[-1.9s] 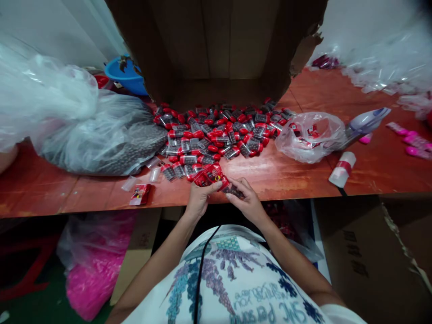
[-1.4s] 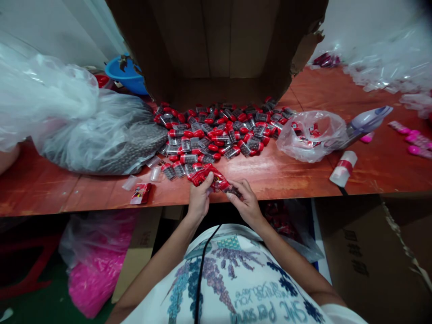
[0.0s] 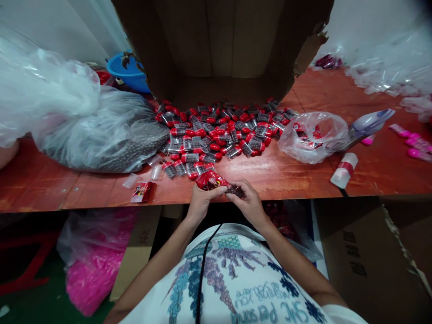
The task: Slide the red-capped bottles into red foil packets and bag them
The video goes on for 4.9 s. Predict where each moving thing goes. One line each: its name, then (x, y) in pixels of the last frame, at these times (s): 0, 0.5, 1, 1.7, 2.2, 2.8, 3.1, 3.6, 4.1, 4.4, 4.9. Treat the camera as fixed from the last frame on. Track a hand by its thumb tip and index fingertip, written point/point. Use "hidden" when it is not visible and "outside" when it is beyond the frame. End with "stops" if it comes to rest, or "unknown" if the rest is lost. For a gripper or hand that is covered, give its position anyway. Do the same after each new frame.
stack of red foil packets: (205, 181) (208, 181) (214, 185) (200, 188) (188, 189) (191, 187) (195, 186) (202, 188) (201, 187) (201, 188) (205, 190)
red-capped bottle: (234, 190) (231, 190) (227, 186) (262, 177) stops
red-capped bottle: hidden (209, 170) (209, 170) (209, 170) (210, 173) (215, 186) (218, 186) (227, 183) (232, 184) (234, 184) (237, 184)
left hand: (226, 188)/(222, 184) (227, 189)/(222, 184) (232, 193)/(229, 188) (214, 188)/(212, 184) (198, 186)/(196, 183) (200, 181)/(196, 179) (206, 181)/(202, 180) (215, 185)/(212, 183) (210, 182)/(209, 182) (210, 183)/(209, 183) (213, 184)/(214, 185)
right hand: (230, 195)/(229, 185) (228, 197)/(230, 187) (233, 195)/(230, 181) (218, 190)/(213, 181) (211, 177)/(213, 166) (215, 193)/(214, 182) (217, 193)/(216, 182) (218, 188)/(223, 180) (221, 189)/(227, 181) (222, 188)/(228, 180) (226, 186)/(231, 179)

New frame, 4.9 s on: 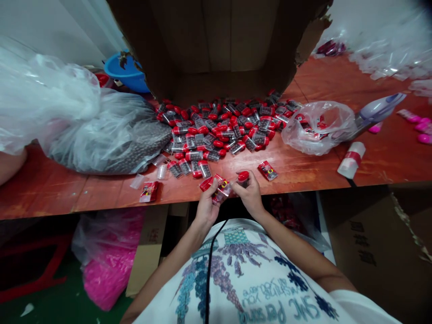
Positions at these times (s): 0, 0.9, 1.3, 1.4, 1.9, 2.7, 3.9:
red-capped bottle: (243, 179) (237, 182) (232, 183) (230, 183) (235, 184) (236, 185) (235, 180)
left hand: (219, 180)/(220, 181) (214, 176)/(215, 177) (215, 176)/(216, 178) (216, 176)/(216, 178) (226, 183)/(222, 180) (227, 185)/(222, 178) (229, 181)/(225, 178)
right hand: (232, 182)/(237, 175) (235, 186)/(235, 175) (232, 188)/(228, 175) (232, 187)/(227, 175) (232, 188)/(232, 182) (234, 188)/(234, 181) (233, 187)/(234, 176)

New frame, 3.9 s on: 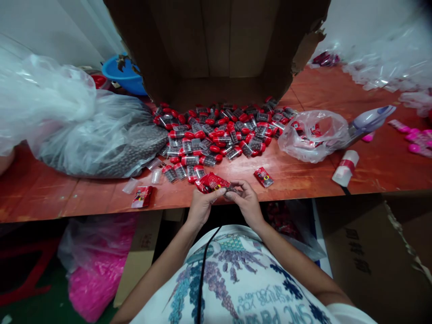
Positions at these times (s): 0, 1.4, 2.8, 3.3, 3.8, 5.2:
stack of red foil packets: (204, 185) (199, 191) (190, 187) (191, 188) (187, 187) (187, 186)
red-capped bottle: (231, 187) (254, 181) stops
red-capped bottle: (200, 172) (200, 172) (218, 186) (217, 186) (217, 186) (217, 190)
left hand: (225, 189)/(220, 185) (212, 190)/(209, 186) (197, 178)/(195, 178) (198, 178)/(197, 179) (197, 179)/(194, 179) (209, 188)/(200, 176)
right hand: (228, 194)/(230, 183) (218, 192)/(212, 183) (215, 193)/(214, 177) (216, 192)/(215, 179) (216, 194)/(219, 180) (217, 197)/(213, 183)

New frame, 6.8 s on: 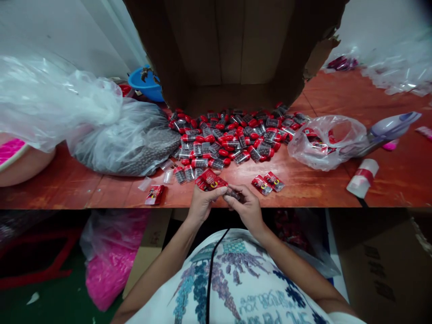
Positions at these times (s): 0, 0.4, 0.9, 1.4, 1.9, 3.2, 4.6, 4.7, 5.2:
right hand: (228, 198)/(228, 187) (233, 194)/(235, 183) (234, 193)/(236, 182) (233, 194)/(237, 185) (233, 191)/(237, 184) (232, 195)/(236, 185) (232, 195)/(233, 188) (231, 196)/(231, 186) (230, 197)/(229, 188)

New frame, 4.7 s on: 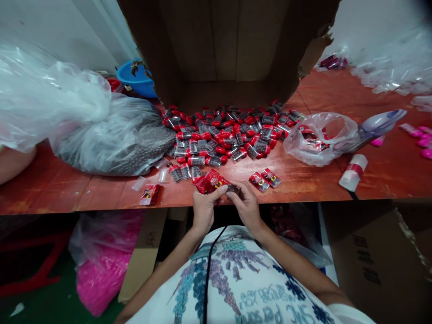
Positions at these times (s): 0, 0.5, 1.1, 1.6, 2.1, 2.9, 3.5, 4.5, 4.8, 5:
stack of red foil packets: (203, 185) (201, 186) (202, 187) (203, 187) (207, 187) (206, 187) (208, 189) (181, 196) stops
red-capped bottle: (234, 189) (229, 189) (230, 189) (224, 184) (223, 179) (226, 183) (238, 182) (247, 183) stops
red-capped bottle: (196, 173) (196, 173) (196, 173) (196, 173) (196, 173) (196, 173) (196, 173) (196, 173) (198, 178) (204, 184)
left hand: (226, 187)/(219, 185) (223, 187)/(219, 186) (225, 189)/(221, 189) (226, 190)/(220, 187) (228, 189)/(218, 185) (226, 190)/(220, 185) (221, 188)/(219, 185) (188, 190)/(186, 188) (182, 189)/(180, 187) (184, 187)/(181, 187)
right hand: (230, 193)/(229, 183) (228, 195)/(227, 185) (230, 195)/(232, 187) (231, 192)/(232, 186) (229, 192)/(228, 190) (231, 197)/(234, 186) (244, 191)/(245, 183) (201, 186)/(191, 182) (200, 181)/(191, 180) (206, 186)/(197, 181)

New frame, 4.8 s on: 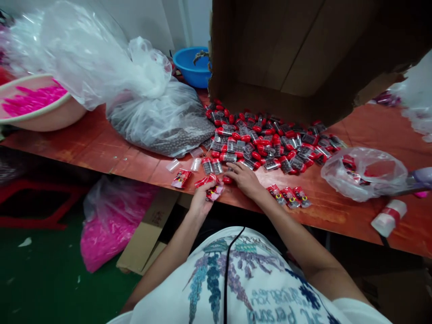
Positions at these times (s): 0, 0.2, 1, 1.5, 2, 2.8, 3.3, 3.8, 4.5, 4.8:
stack of red foil packets: (210, 186) (212, 187) (233, 182) (235, 183) (236, 183) (241, 183) (244, 181) (247, 185) (247, 195) (243, 190)
red-capped bottle: (229, 175) (235, 182) (253, 193) (258, 194) (261, 193) (265, 194) (268, 192) (267, 191) (301, 193) (298, 193)
left hand: (217, 182)/(216, 179) (219, 180)/(217, 179) (247, 183)/(242, 178) (254, 189)/(246, 179) (256, 191)/(249, 182) (261, 191)/(255, 185) (264, 191)/(257, 185) (264, 193)/(259, 188) (258, 192)/(252, 187) (255, 189)/(250, 186)
right hand: (232, 178)/(224, 175) (239, 185)/(232, 178) (256, 194)/(249, 184) (258, 199)/(253, 186) (259, 198)/(256, 185) (260, 199)/(259, 185) (261, 197)/(262, 190) (264, 199)/(264, 188) (292, 198)/(296, 188) (255, 194)/(251, 187)

